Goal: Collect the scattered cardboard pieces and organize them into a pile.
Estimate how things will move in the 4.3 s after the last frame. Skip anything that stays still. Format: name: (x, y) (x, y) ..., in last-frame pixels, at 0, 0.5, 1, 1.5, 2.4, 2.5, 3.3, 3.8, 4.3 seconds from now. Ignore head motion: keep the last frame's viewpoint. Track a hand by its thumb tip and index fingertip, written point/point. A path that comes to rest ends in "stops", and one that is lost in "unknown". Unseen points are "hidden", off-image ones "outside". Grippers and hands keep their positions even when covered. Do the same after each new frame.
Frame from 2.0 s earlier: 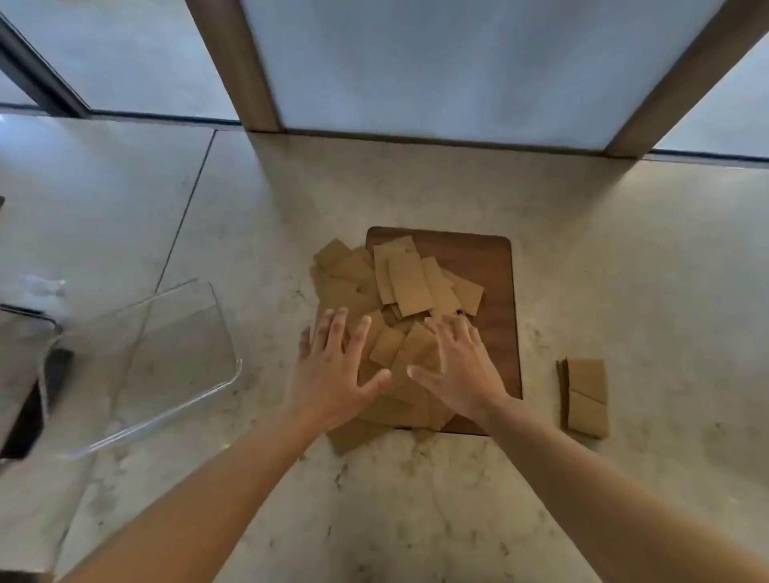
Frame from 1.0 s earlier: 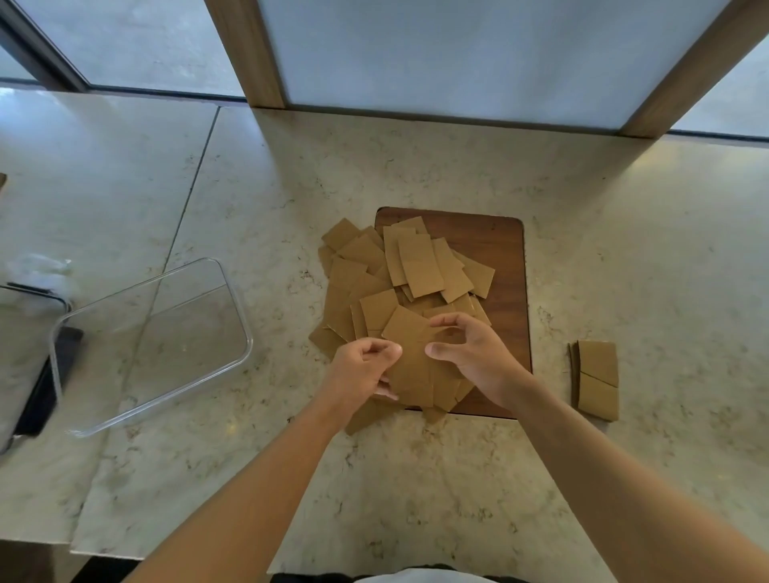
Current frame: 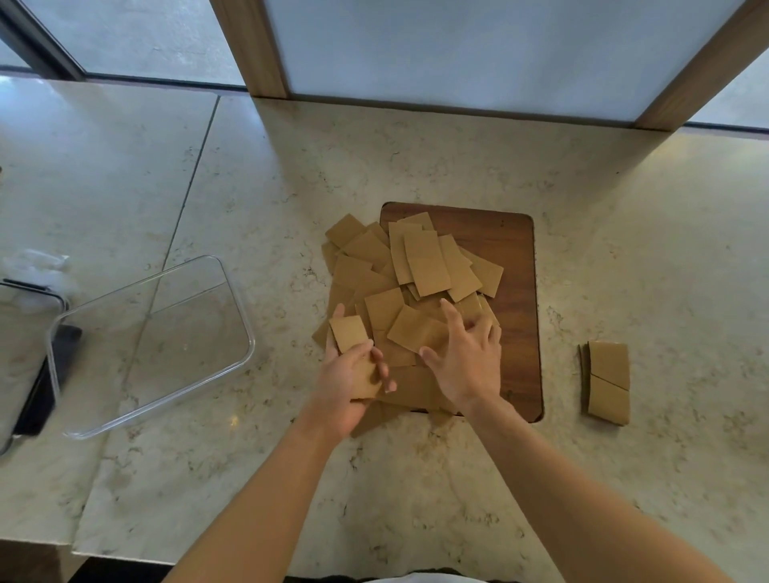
stack of brown cardboard sleeves: (356, 357) (379, 371) (398, 370) (401, 366) (364, 365) (362, 364) (383, 375) (319, 419) (342, 439)
left hand: (369, 346)/(356, 309) (382, 323)/(401, 349) (410, 348)/(422, 341) (402, 344)/(413, 343) (373, 346)/(364, 311) (369, 338)/(358, 306) (398, 360)/(408, 319) (312, 375)/(319, 373) (333, 381)/(362, 388)
right hand: (422, 346)/(442, 311) (433, 345)/(432, 339) (445, 345)/(446, 336) (409, 345)/(413, 323) (433, 319)/(433, 323) (435, 325)/(465, 313) (412, 341)/(408, 312) (413, 398)/(433, 376) (410, 423)/(401, 392)

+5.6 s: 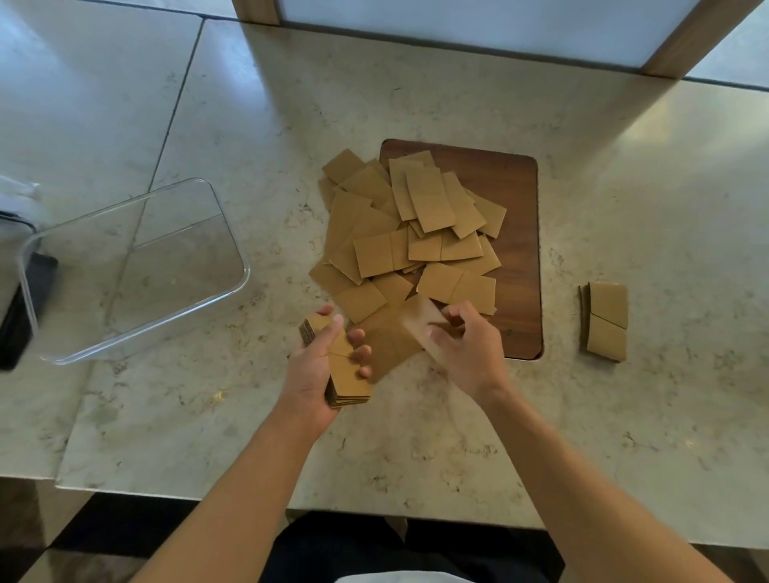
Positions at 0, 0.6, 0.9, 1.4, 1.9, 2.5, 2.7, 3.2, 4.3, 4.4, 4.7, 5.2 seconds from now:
stack of brown cardboard sleeves: (338, 359) (362, 382) (356, 385) (398, 347) (371, 384) (333, 383) (332, 372) (369, 334) (388, 279) (388, 255) (383, 215) (399, 227)
brown cardboard sleeve: (430, 198) (430, 198) (430, 198) (430, 198) (430, 198) (430, 198) (430, 198) (430, 198) (430, 198) (430, 198) (451, 195) (434, 224)
left hand: (345, 320)/(341, 311) (388, 369)/(374, 327) (378, 385)/(369, 320) (408, 302)/(403, 296) (400, 390)/(385, 330) (328, 344)/(329, 331) (315, 329)/(324, 326) (380, 320)/(368, 295) (404, 260)/(384, 222) (398, 215)/(377, 193) (386, 172)/(378, 182) (398, 174)/(420, 189)
right hand: (425, 329)/(437, 320) (407, 339)/(415, 307) (432, 311)/(432, 285) (461, 286)/(456, 312) (411, 325)/(417, 283) (374, 345)/(423, 303) (390, 333)/(417, 309) (381, 322)/(387, 330) (448, 234)/(449, 231) (430, 213)/(449, 195) (470, 191)/(460, 202) (440, 217)/(440, 206)

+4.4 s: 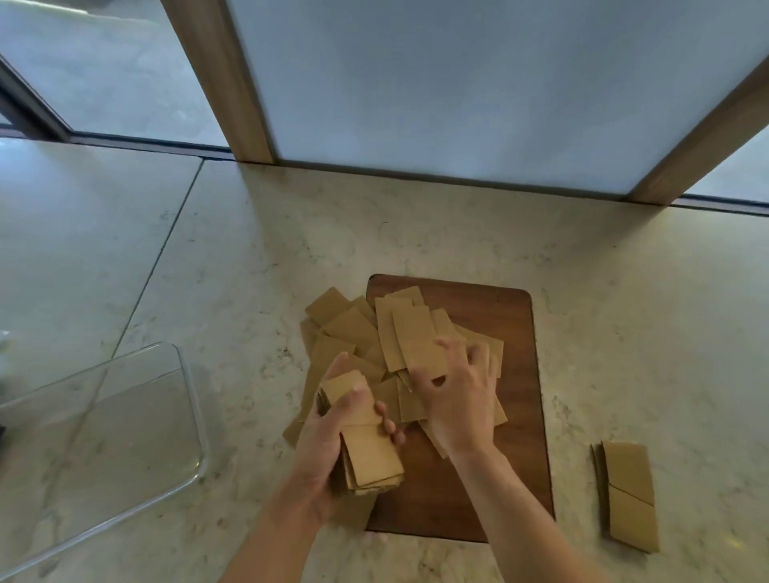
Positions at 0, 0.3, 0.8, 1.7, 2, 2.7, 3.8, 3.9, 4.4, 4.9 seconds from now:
stack of brown cardboard sleeves: (363, 432) (359, 379) (376, 391) (360, 365) (364, 380) (389, 415) (361, 423) (377, 438) (352, 403) (357, 382)
brown cardboard sleeve: (418, 340) (434, 340) (415, 384) hidden hidden hidden hidden hidden hidden hidden
brown cardboard sleeve: (447, 331) hidden hidden (437, 348) (475, 348) (411, 386) hidden hidden hidden hidden
brown cardboard sleeve: hidden (394, 309) (394, 309) (394, 309) (394, 309) (394, 309) (402, 424) (400, 398) hidden hidden
brown cardboard sleeve: hidden hidden hidden hidden (429, 318) (429, 318) (429, 318) (429, 318) (428, 340) (428, 316)
left hand: (372, 390)/(354, 352) (361, 339)/(356, 334) (375, 334)/(400, 341) (368, 338)/(350, 311) (357, 335)/(362, 330) (417, 390)/(420, 367) (394, 382)/(404, 367) (407, 392)/(419, 385) (344, 363)/(356, 345) (351, 345)/(355, 331)
right hand: (412, 362)/(433, 339) (454, 335)/(444, 347) (423, 369)/(420, 372) (425, 363)/(456, 348) (475, 345)/(481, 345) (425, 358)/(425, 332) (390, 408)/(375, 354) (380, 384)/(377, 324) (431, 338)/(445, 335) (436, 319)/(431, 323)

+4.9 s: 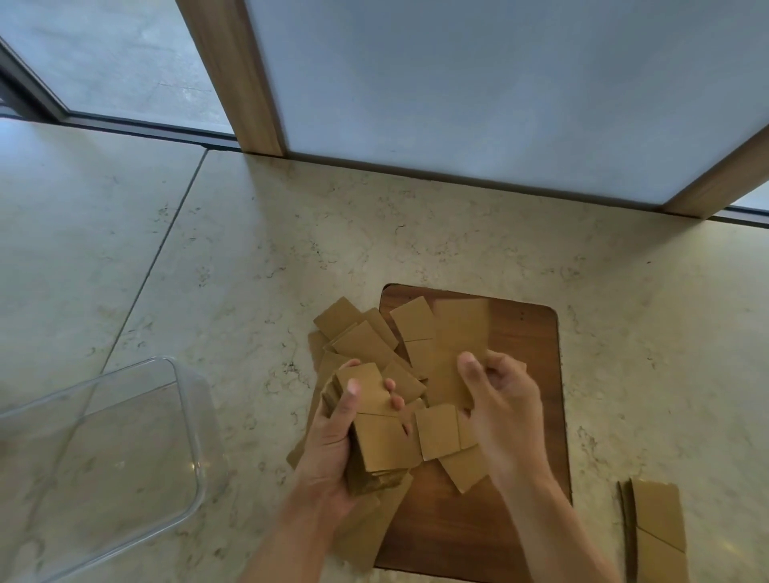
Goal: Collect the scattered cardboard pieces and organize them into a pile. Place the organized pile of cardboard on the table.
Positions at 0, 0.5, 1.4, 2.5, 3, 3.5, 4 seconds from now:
stack of brown cardboard sleeves: (374, 424) (342, 418) (390, 429) (391, 534) (432, 524) (517, 514) (546, 513)
brown cardboard sleeve: (507, 371) (507, 371) (507, 353) (431, 497) hidden hidden hidden
left hand: (370, 385)/(372, 359) (347, 394)/(337, 352) (395, 401)/(384, 366) (411, 501)/(397, 438) (443, 508)/(420, 421) (511, 535)/(515, 461) (518, 474)/(526, 475)
right hand: (466, 351)/(459, 356) (404, 337)/(441, 317) (509, 361)/(522, 355) (436, 491)/(431, 438) (424, 523)/(416, 468) (509, 538)/(509, 460) (590, 490)/(582, 471)

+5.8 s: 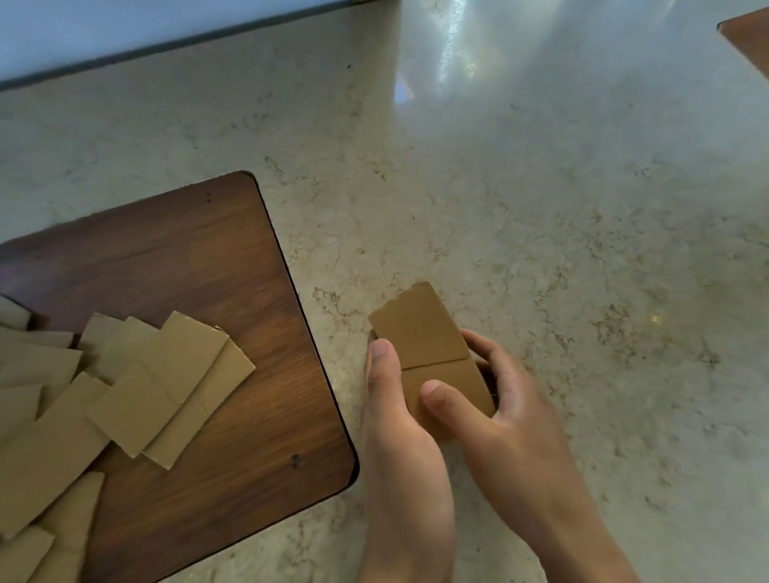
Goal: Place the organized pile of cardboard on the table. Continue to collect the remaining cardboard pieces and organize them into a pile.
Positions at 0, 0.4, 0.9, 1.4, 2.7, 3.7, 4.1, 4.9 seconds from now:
second stack of brown cardboard sleeves: (159, 383) (159, 383) (159, 383) (159, 383) (106, 472) (16, 532) outside outside
brown cardboard sleeve: (48, 454) (48, 454) (48, 454) (48, 454) (48, 454) (139, 419) (167, 408) (54, 407)

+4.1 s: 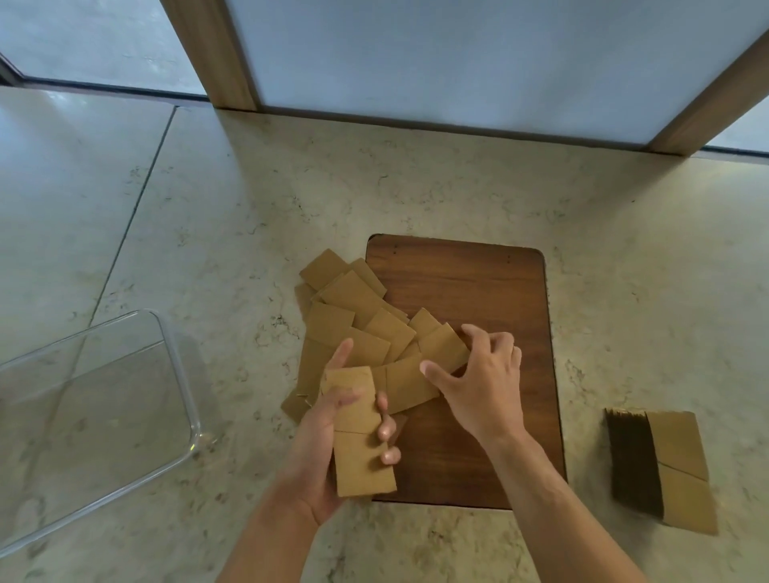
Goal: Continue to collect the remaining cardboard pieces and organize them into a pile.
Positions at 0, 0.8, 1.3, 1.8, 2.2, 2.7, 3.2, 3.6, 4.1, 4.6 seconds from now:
second stack of brown cardboard sleeves: (358, 432) (391, 436) (349, 443) (372, 499) (327, 475) (327, 465) (274, 458) (301, 426) (295, 399) (280, 410)
brown cardboard sleeve: (411, 382) (410, 365) (404, 387) (403, 467) hidden hidden hidden hidden hidden hidden
brown cardboard sleeve: (445, 345) (445, 345) (445, 345) (445, 345) (418, 382) (327, 460) hidden hidden hidden hidden
left hand: (367, 391)/(362, 344) (343, 345)/(418, 371) (282, 381)/(359, 358) (377, 428)/(406, 422) (306, 411)/(331, 383) (320, 416)/(338, 389) (274, 400)/(277, 394) (317, 393)/(309, 360) (246, 338)/(298, 335) (277, 362)/(265, 333)
right hand: (427, 361)/(460, 332) (446, 355)/(457, 345) (406, 412)/(412, 385) (368, 437)/(365, 366) (409, 382)/(462, 362) (346, 394)/(349, 359) (373, 352)/(405, 346) (354, 366)/(340, 372) (388, 311)/(407, 315) (335, 331)/(377, 317)

